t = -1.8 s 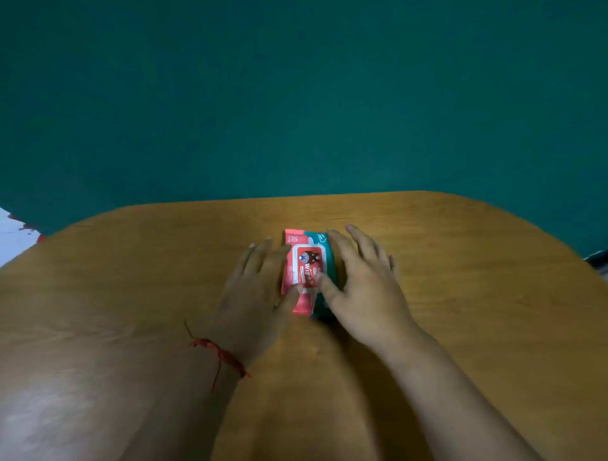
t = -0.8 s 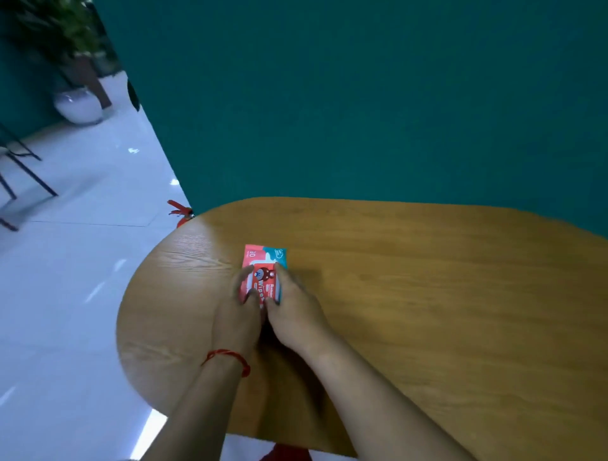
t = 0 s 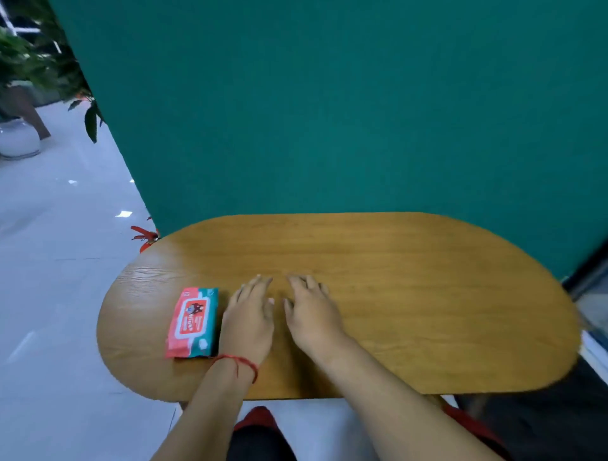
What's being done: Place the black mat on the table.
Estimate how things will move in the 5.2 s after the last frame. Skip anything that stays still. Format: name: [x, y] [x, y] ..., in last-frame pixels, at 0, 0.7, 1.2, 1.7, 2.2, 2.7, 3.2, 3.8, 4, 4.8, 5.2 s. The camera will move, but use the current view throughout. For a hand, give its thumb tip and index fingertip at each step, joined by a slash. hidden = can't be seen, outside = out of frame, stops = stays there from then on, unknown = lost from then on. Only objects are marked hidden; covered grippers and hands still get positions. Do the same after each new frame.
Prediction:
long black padded mat: [541, 418] [541, 418] [541, 418] [541, 418] outside outside outside outside outside outside outside
left hand: [267, 298]/[268, 276] outside outside outside outside outside outside outside outside outside outside/[598, 270]
right hand: [286, 295]/[288, 272] outside outside outside outside outside outside outside outside outside outside

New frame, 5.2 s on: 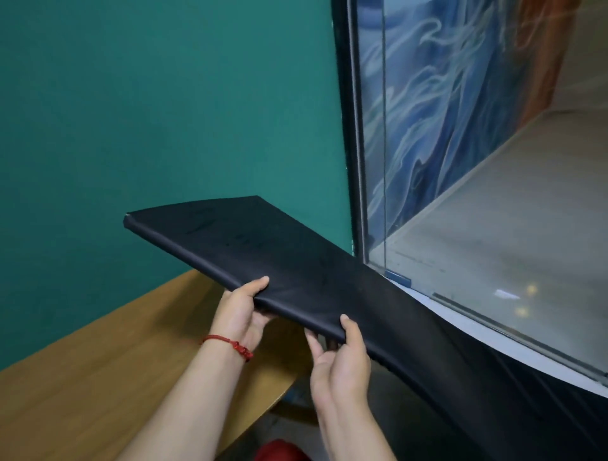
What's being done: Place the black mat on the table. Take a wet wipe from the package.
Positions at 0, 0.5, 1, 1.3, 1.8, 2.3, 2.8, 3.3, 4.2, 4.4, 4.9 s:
long black padded mat: [423, 352] [305, 377] [200, 386] [173, 375] [184, 329] [188, 356] [168, 361] [159, 367] stops
left hand: [270, 283]/[261, 273] [114, 364]/[111, 342] outside outside outside outside outside outside outside outside outside
right hand: [340, 318]/[348, 315] [212, 387]/[221, 372] outside outside [91, 444]/[97, 431] outside outside outside outside outside outside

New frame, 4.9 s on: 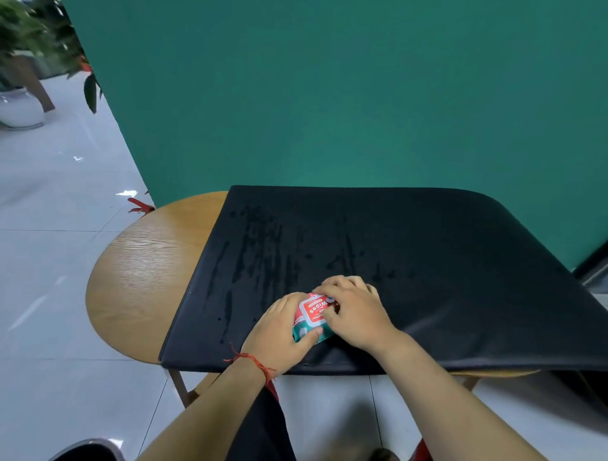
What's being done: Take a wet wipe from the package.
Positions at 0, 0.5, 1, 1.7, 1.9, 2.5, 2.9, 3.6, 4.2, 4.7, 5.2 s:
left hand: [322, 330]/[311, 298] [321, 328]/[313, 300] [301, 327]/[308, 306] [299, 335]/[313, 320] [298, 336]/[313, 321] [298, 339]/[310, 319] [297, 339]/[312, 316] [300, 341]/[317, 316] [305, 339]/[319, 308] [304, 340]/[318, 309] [303, 341]/[319, 314]
right hand: [328, 308]/[316, 292] [349, 325]/[343, 321] [329, 348]/[347, 336] [324, 303]/[328, 305] [318, 297]/[328, 301] [338, 306]/[319, 296] [334, 308]/[335, 307] [325, 291]/[329, 294] [323, 285]/[322, 286] [327, 296]/[329, 307] [327, 291]/[329, 302]

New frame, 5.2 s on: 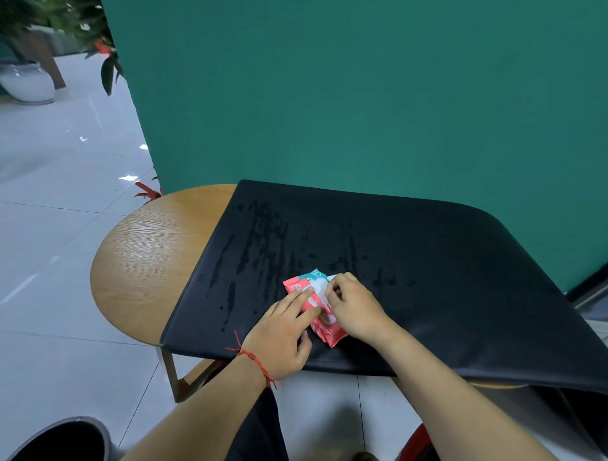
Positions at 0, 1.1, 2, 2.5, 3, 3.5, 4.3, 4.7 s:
pink and teal wet wipe package: [320, 306] [326, 305] [324, 305] [326, 304] [344, 280] [417, 248] [428, 254] [428, 254]
white wet wipe: [323, 292] [379, 296] [367, 321] hidden hidden hidden [297, 255] [302, 251]
left hand: [303, 335]/[320, 310] [303, 331]/[314, 288] [296, 343]/[330, 306] [269, 307]/[278, 294] [269, 311]/[278, 300] stops
right hand: [330, 289]/[330, 300] [395, 292]/[375, 284] [363, 290]/[345, 292] [318, 322]/[332, 309] [342, 298]/[355, 273] [412, 257]/[432, 244] [298, 250]/[299, 233] [305, 245]/[311, 231]

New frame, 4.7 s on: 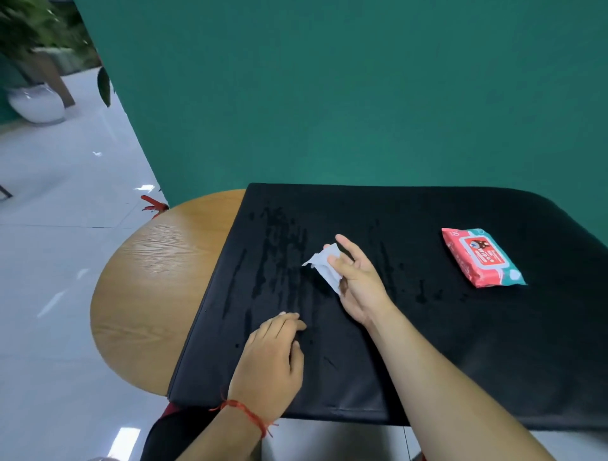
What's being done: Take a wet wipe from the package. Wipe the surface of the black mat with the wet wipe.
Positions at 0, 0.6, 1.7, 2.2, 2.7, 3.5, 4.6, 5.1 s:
white wet wipe: [327, 266] [315, 271] [315, 277] [316, 276] [324, 273] [311, 279] [292, 295] [293, 284]
left hand: [294, 345]/[306, 329] [311, 259]/[319, 265] [316, 262]/[304, 285] [309, 259]/[303, 280] [325, 280]/[304, 286] [287, 267]/[304, 279] [275, 300]/[275, 293] [278, 298]/[287, 306]
right hand: [329, 260]/[335, 240] [328, 247]/[309, 263] [333, 266]/[322, 269] [330, 246]/[309, 260] [337, 245]/[330, 261] [324, 244]/[306, 249] [307, 268]/[315, 278] [297, 256]/[301, 247]

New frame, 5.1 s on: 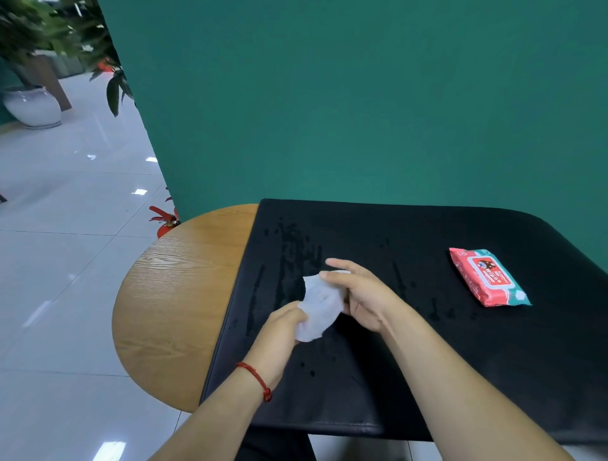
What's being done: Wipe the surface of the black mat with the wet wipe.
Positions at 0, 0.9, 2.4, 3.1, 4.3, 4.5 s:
white wet wipe: [320, 303] [311, 297] [319, 300] [317, 307] [288, 237] [287, 234]
left hand: [308, 317]/[313, 324] [278, 277]/[280, 283] [305, 316]/[304, 288] [235, 290]/[235, 273] [218, 291]/[224, 282] [217, 292]/[225, 282]
right hand: [322, 276]/[324, 266] [347, 279]/[349, 264] [355, 280]/[360, 274] [366, 270]/[358, 257] [251, 245]/[254, 227] [253, 235]/[258, 217]

